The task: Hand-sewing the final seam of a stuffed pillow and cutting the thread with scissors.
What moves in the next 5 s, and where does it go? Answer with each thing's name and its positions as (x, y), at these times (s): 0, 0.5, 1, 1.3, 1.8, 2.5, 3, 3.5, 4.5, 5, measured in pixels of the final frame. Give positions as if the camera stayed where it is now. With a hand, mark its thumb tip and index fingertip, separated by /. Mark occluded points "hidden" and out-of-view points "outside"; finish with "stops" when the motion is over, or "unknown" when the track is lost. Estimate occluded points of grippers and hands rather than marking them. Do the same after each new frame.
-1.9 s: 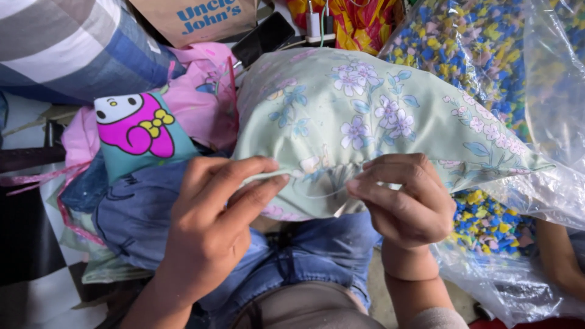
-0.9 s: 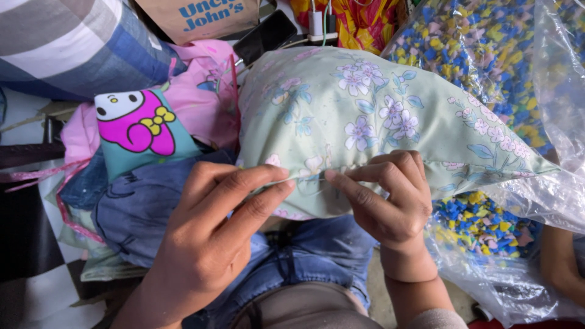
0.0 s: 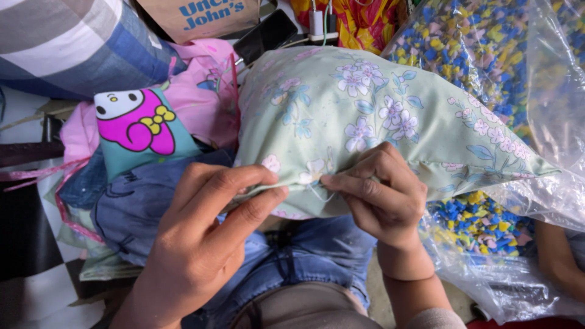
green floral pillow: (367, 133) (368, 134) (370, 136) (370, 136) (365, 135) (379, 136) (383, 128) (374, 132) (371, 137) (363, 132)
sewing needle with white thread: (316, 184) (316, 187) (306, 195) (305, 198) (161, 257) hidden hidden (200, 233) (311, 199) (336, 191)
left hand: (248, 206)/(280, 188) (280, 197)/(287, 182) (287, 194)/(295, 187) (281, 190)/(295, 200) (107, 265)/(104, 257) (261, 172)/(314, 157) (287, 169)/(294, 150) (260, 247)/(244, 104) (289, 194)/(299, 181) (252, 178)/(258, 181)
right hand: (340, 179)/(327, 175) (336, 179)/(329, 178) (330, 188)/(321, 190) (323, 195)/(319, 193) (525, 156)/(509, 146) outside/(523, 162) outside/(533, 140) (539, 143)/(516, 158) (428, 156)/(429, 151) (349, 172)/(347, 180)

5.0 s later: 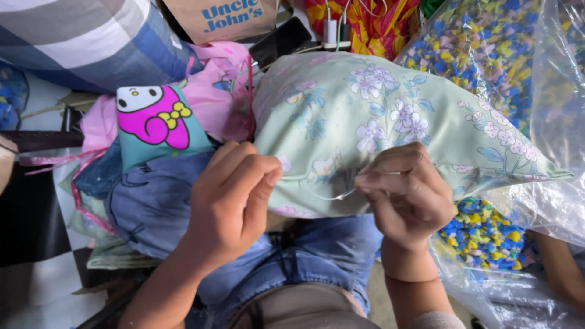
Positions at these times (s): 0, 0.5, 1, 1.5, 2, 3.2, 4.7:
green floral pillow: (382, 134) (381, 134) (382, 134) (380, 133) (378, 133) (380, 137) (396, 133)
sewing needle with white thread: (350, 191) (324, 179) (327, 180) (314, 181) (315, 188) (314, 195) hidden
left hand: (272, 173)/(276, 177) (292, 176)/(284, 181) (291, 182)/(285, 184) (292, 188)/(290, 190) (290, 188)/(288, 190) (262, 192)/(285, 197) (266, 182)/(253, 155)
right hand: (364, 174)/(361, 180) (350, 179)/(339, 173) (351, 179)/(341, 176) (340, 182)/(327, 173) (333, 176)/(327, 178) (326, 186)/(322, 182) outside/(563, 151)

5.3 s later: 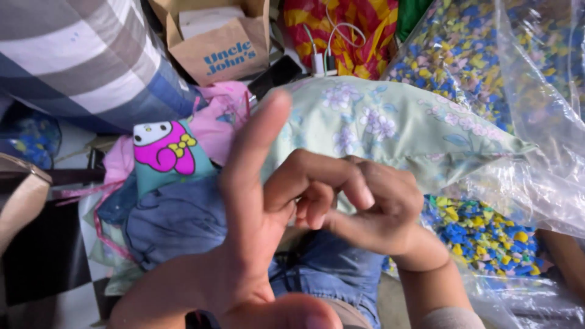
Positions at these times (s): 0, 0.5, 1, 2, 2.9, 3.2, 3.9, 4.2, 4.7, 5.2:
green floral pillow: (370, 135) (359, 143) (359, 143) (355, 142) (354, 140) (351, 141) (347, 141) (345, 142) (336, 141) (354, 116)
sewing needle with white thread: hidden hidden (294, 210) (308, 181) (302, 167) (297, 169) (293, 170) (309, 172) hidden hidden
left hand: (311, 324)/(278, 99) (258, 261)/(314, 216) (279, 218)/(271, 201) (300, 182)/(298, 179) (290, 164)/(290, 174) (284, 163)/(281, 174) (272, 169)/(274, 181) (265, 169)/(275, 177) (308, 230)/(304, 207) (292, 151)/(305, 128)
right hand: (314, 213)/(360, 209) (310, 237)/(314, 219) (279, 223)/(279, 215) (313, 180)/(319, 178) (297, 182)/(307, 164) (303, 170)/(307, 170) (301, 188)/(302, 172) (327, 169)/(324, 168) (305, 238)/(316, 237) (309, 170)/(319, 155)

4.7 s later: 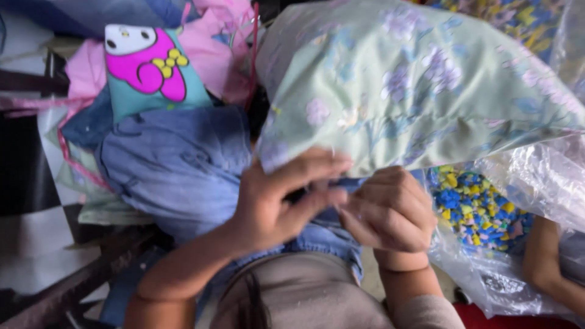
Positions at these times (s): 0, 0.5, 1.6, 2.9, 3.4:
green floral pillow: (402, 90) (421, 62) (463, 25) (446, 57) (438, 65)
metal scissors: hidden hidden hidden (396, 174) (374, 173)
left hand: (345, 195)/(345, 168) (333, 98)/(358, 68) (353, 91)/(388, 70) (337, 150)/(385, 79) (335, 166)/(382, 98)
right hand: (338, 204)/(351, 203) (343, 125)/(357, 108) (311, 119)/(315, 105) (407, 225)/(388, 182) (391, 220)/(365, 183)

